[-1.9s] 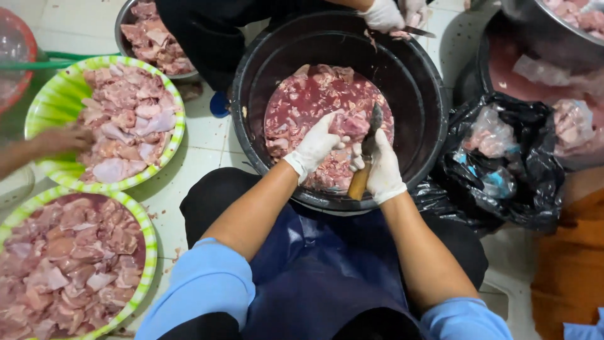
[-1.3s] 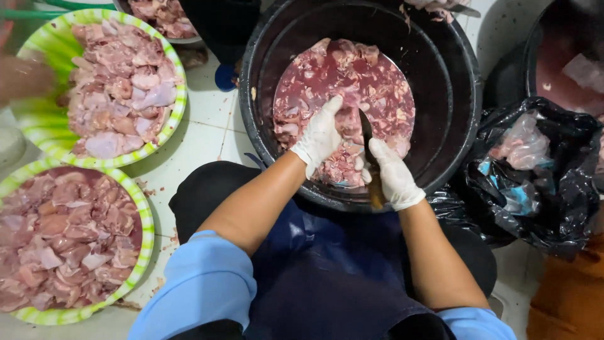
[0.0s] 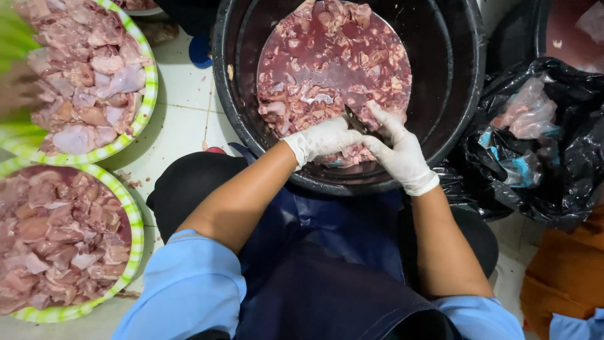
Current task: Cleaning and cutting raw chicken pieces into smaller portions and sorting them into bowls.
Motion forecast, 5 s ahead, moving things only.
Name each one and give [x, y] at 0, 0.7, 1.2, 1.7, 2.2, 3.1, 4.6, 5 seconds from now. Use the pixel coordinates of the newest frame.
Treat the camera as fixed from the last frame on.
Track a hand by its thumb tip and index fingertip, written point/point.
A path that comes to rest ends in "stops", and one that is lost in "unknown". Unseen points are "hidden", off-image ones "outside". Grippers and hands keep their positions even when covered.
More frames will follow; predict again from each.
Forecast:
knife with wooden handle: [366, 131] [376, 132] [363, 124] [360, 121] [357, 121] [397, 140] [363, 125] [389, 112]
raw chicken piece: [355, 146] [353, 127] [352, 122] [349, 128] [347, 133] [349, 116] [344, 119] [347, 121]
left hand: [370, 138]/[362, 136] [357, 110]/[367, 101] [359, 110]/[372, 98] [357, 116]/[364, 97] [354, 112]/[356, 104] [343, 92]/[361, 82] [339, 91]/[340, 95] [340, 93]/[341, 97]
right hand: [367, 143]/[369, 112] [374, 125]/[370, 103] [363, 134]/[367, 101] [357, 123]/[360, 100] [352, 128]/[357, 104] [398, 105]/[401, 91] [354, 126]/[360, 113] [382, 110]/[388, 102]

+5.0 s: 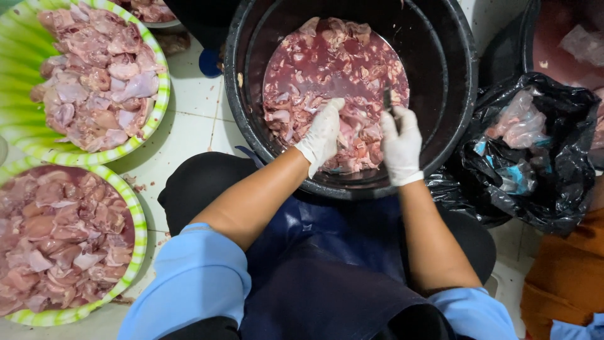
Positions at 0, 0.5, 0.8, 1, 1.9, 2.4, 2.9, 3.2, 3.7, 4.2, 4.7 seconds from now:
knife with wooden handle: [389, 118] [373, 135] [369, 131] [365, 126] [365, 131] [361, 128] [374, 149] [374, 153] [381, 143] [402, 146] [368, 130]
raw chicken piece: [349, 127] [359, 130] [357, 135] [354, 136] [354, 139] [352, 140] [360, 132] [362, 132] [364, 130] [357, 125] [358, 137]
left hand: [343, 102]/[344, 105] [364, 109]/[367, 111] [366, 120]/[378, 122] [365, 114]/[366, 111] [362, 117]/[362, 119] [361, 118]/[362, 112] [364, 118]/[360, 107] [364, 118]/[362, 104] [362, 125]/[364, 110] [353, 108]/[354, 100] [359, 115]/[361, 106]
right hand: [383, 116]/[388, 109] [371, 135]/[374, 106] [367, 134]/[375, 106] [364, 132]/[372, 106] [367, 134]/[375, 105] [358, 133]/[364, 111] [374, 124]/[376, 111] [376, 125]/[377, 113] [391, 118]/[383, 117] [404, 118]/[408, 103] [368, 139]/[375, 105]

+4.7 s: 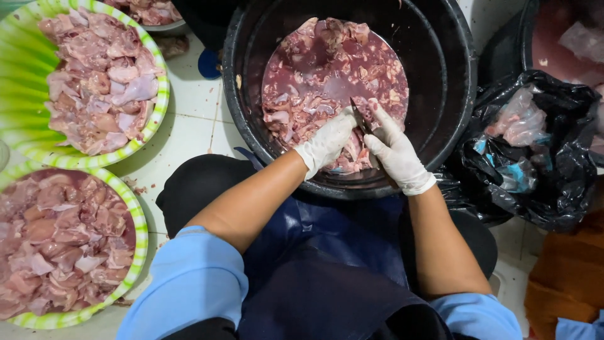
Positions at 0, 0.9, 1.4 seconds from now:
knife with wooden handle: [367, 130] [383, 154] [370, 127]
left hand: [358, 115]/[360, 106] [360, 117]/[358, 107] [370, 118]/[362, 106]
right hand: [367, 139]/[373, 105] [375, 132]/[374, 105] [371, 120]/[376, 102]

